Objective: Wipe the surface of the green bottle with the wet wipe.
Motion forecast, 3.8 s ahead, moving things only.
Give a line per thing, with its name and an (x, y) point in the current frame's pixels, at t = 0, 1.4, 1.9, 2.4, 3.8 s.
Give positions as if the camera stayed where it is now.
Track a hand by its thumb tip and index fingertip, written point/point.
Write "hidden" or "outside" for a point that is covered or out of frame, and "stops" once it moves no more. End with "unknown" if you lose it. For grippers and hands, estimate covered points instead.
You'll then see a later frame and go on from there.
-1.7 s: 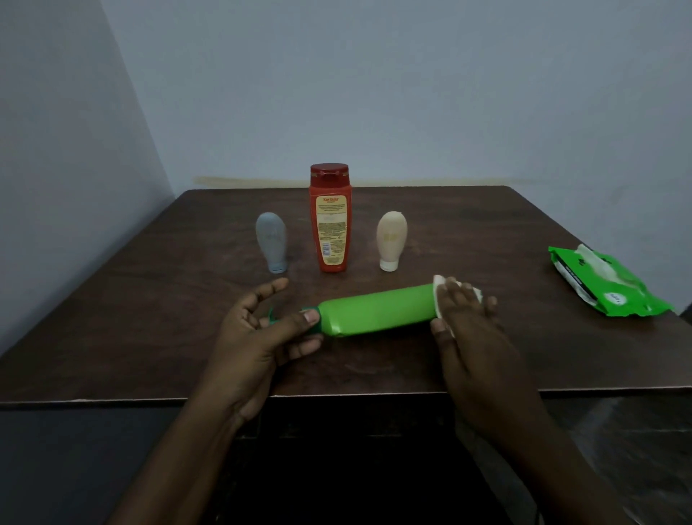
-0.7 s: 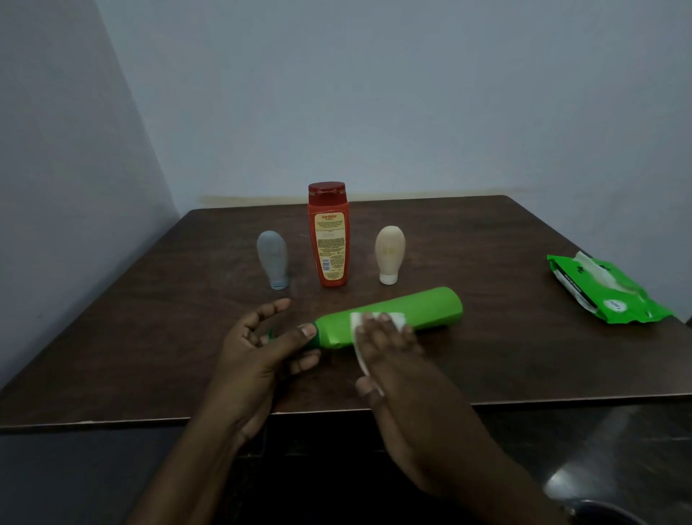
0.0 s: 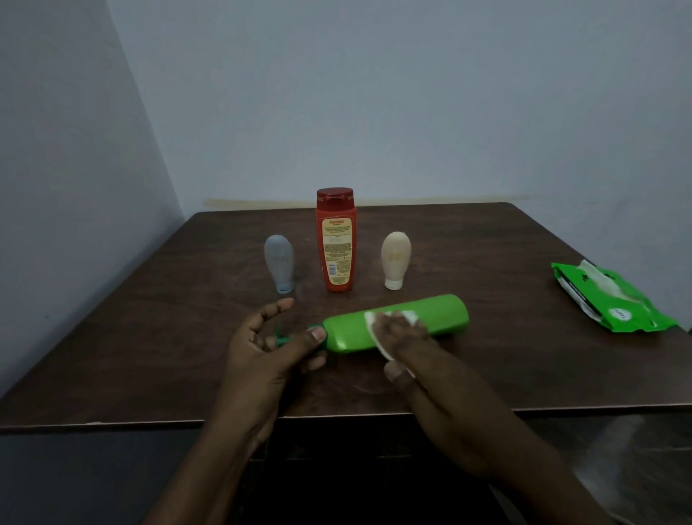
green pump bottle: (387, 320) (375, 282) (397, 327) (394, 326) (377, 301)
white wet wipe: (383, 326) (479, 327) (554, 306) (465, 335) (435, 294)
left hand: (320, 331)/(290, 294) (416, 295)/(393, 278) (367, 282)/(391, 282) (385, 276)/(435, 277) (361, 253)/(421, 264)
right hand: (393, 362)/(373, 318) (534, 327)/(461, 308) (567, 299)/(549, 283) (517, 376)/(470, 310) (467, 365)/(427, 293)

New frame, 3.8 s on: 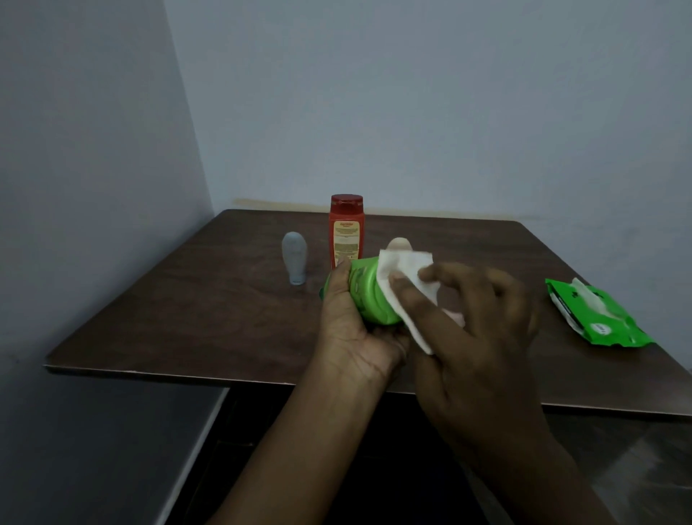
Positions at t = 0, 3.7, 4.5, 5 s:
green pump bottle: (369, 288) (355, 271) (396, 283) (397, 281)
white wet wipe: (409, 279) (492, 304) (433, 226) (431, 233)
left hand: (359, 247)/(409, 261) (388, 270)/(367, 258) (418, 311)/(401, 275) (419, 315)/(402, 277)
right hand: (428, 336)/(404, 279) (538, 318)/(508, 284) (424, 226)/(403, 234) (429, 238)/(419, 212)

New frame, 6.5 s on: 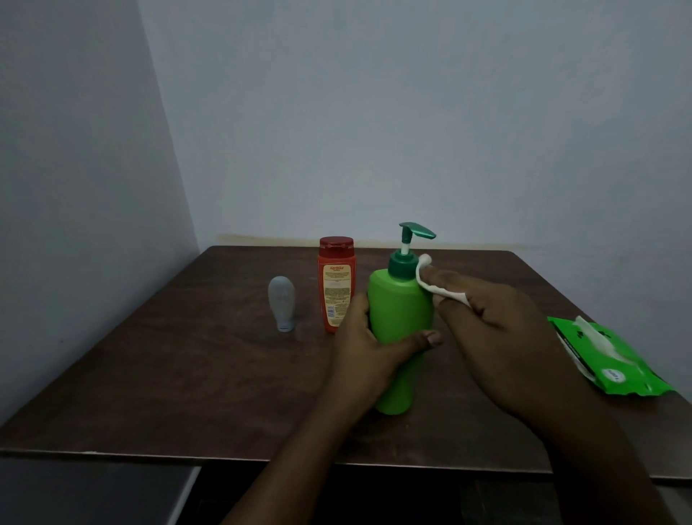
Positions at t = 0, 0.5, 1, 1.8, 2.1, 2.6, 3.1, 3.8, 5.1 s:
white wet wipe: (431, 285) (427, 290) (428, 295) (427, 252) (426, 259) (438, 260) (412, 264) (423, 254) (456, 265)
left hand: (436, 338)/(401, 295) (420, 339)/(399, 303) (422, 342)/(400, 305) (425, 339)/(403, 303) (424, 339)/(402, 301) (424, 338)/(402, 300) (422, 339)/(402, 302) (425, 339)/(404, 300) (421, 351)/(394, 304)
right hand: (437, 291)/(414, 268) (427, 305)/(415, 263) (427, 304)/(416, 263) (426, 235)/(401, 234) (426, 243)/(400, 236) (446, 265)/(420, 249) (432, 271)/(410, 258) (425, 230)/(396, 231) (475, 242)/(466, 232)

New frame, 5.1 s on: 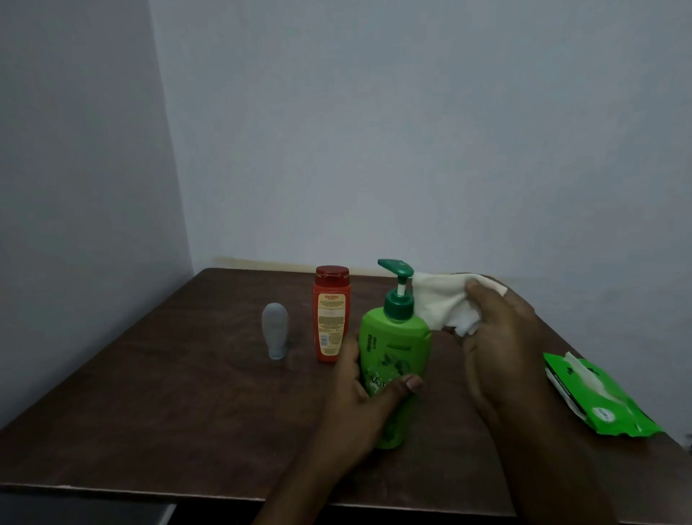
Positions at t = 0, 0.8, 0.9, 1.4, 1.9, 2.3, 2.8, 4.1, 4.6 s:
green pump bottle: (394, 363) (390, 359) (392, 361) (391, 359) (391, 357) (391, 358) (392, 358) (436, 327) (443, 305)
white wet wipe: (449, 300) (393, 257) (396, 258) (386, 257) (388, 259) (453, 258) (402, 261) (491, 410) (491, 417)
left hand: (414, 385)/(388, 336) (423, 386)/(385, 327) (422, 387)/(385, 328) (419, 386)/(384, 326) (418, 386)/(389, 329) (418, 387)/(388, 330) (417, 386)/(389, 329) (440, 372)/(428, 332) (443, 353)/(430, 328)
right hand: (467, 278)/(459, 268) (406, 260)/(376, 244) (411, 261)/(379, 245) (405, 257)/(374, 250) (402, 254)/(374, 255) (467, 233)/(443, 249) (418, 260)/(391, 250) (502, 395)/(496, 391) (499, 401)/(501, 397)

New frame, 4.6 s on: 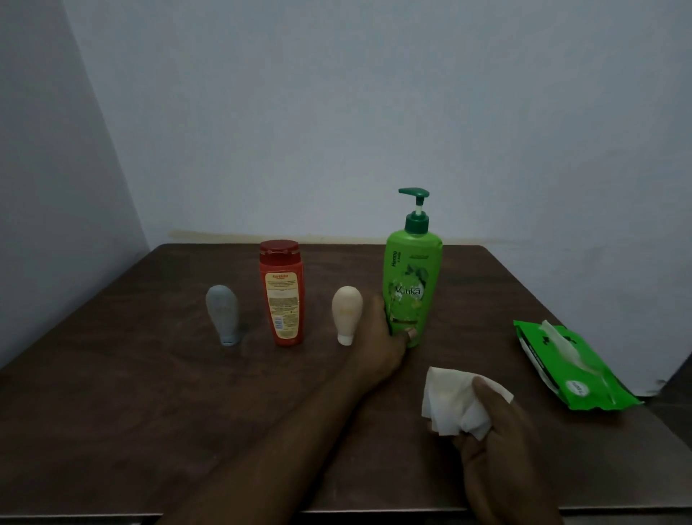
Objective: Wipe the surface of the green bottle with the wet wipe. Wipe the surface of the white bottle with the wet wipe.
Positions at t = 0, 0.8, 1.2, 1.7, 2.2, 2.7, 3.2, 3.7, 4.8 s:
white wet wipe: (457, 401) (458, 403) (457, 402) (459, 402) (454, 402) (447, 398) (371, 395) (369, 405) (355, 412)
small white squeeze bottle: (346, 313) (346, 313) (346, 313) (346, 313) (349, 311) (337, 367) (330, 417) (324, 428) (327, 435)
left hand: (412, 330)/(398, 303) (414, 326)/(398, 300) (411, 326)/(395, 302) (400, 381)/(390, 341) (360, 341)/(333, 311) (333, 400)/(299, 300) (322, 454)/(302, 427) (314, 453)/(306, 441) (314, 460)/(313, 426)
right hand: (467, 382)/(469, 379) (469, 383)/(469, 377) (469, 383)/(467, 376) (471, 378)/(470, 374) (465, 380)/(461, 376) (456, 379)/(450, 374) (378, 406)/(363, 370) (379, 440)/(369, 393) (369, 437)/(354, 393)

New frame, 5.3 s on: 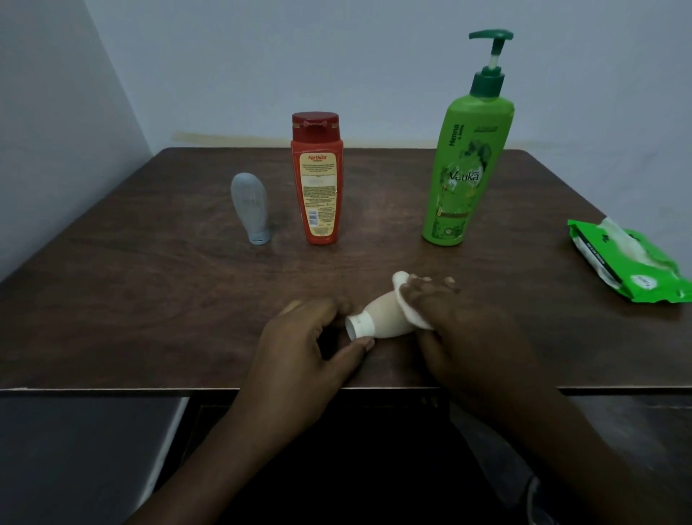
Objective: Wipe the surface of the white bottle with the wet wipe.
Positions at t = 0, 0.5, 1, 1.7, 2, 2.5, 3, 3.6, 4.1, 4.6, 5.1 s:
white wet wipe: (408, 301) (404, 298) (486, 255) (431, 315) (428, 321) (418, 295) (406, 301) (374, 316) (367, 320) (390, 311) (380, 320)
small white squeeze bottle: (386, 316) (387, 316) (393, 315) (391, 316) (387, 316) (394, 315) (391, 316) (393, 304) (389, 322) (380, 322) (371, 324)
left hand: (368, 344)/(359, 312) (367, 343)/(351, 328) (370, 348)/(360, 320) (369, 347)/(359, 322) (371, 346)/(360, 325) (371, 346)/(364, 316) (372, 346)/(365, 317) (374, 341)/(366, 323) (373, 333)/(351, 345) (376, 336)/(357, 342) (375, 337)/(358, 337)
right hand: (423, 325)/(406, 287) (419, 338)/(399, 297) (495, 259)/(488, 277) (430, 305)/(437, 302) (410, 339)/(421, 314) (424, 313)/(412, 296) (419, 327)/(410, 300) (397, 338)/(382, 315) (392, 337)/(379, 319) (414, 327)/(398, 305) (404, 336)/(386, 314)

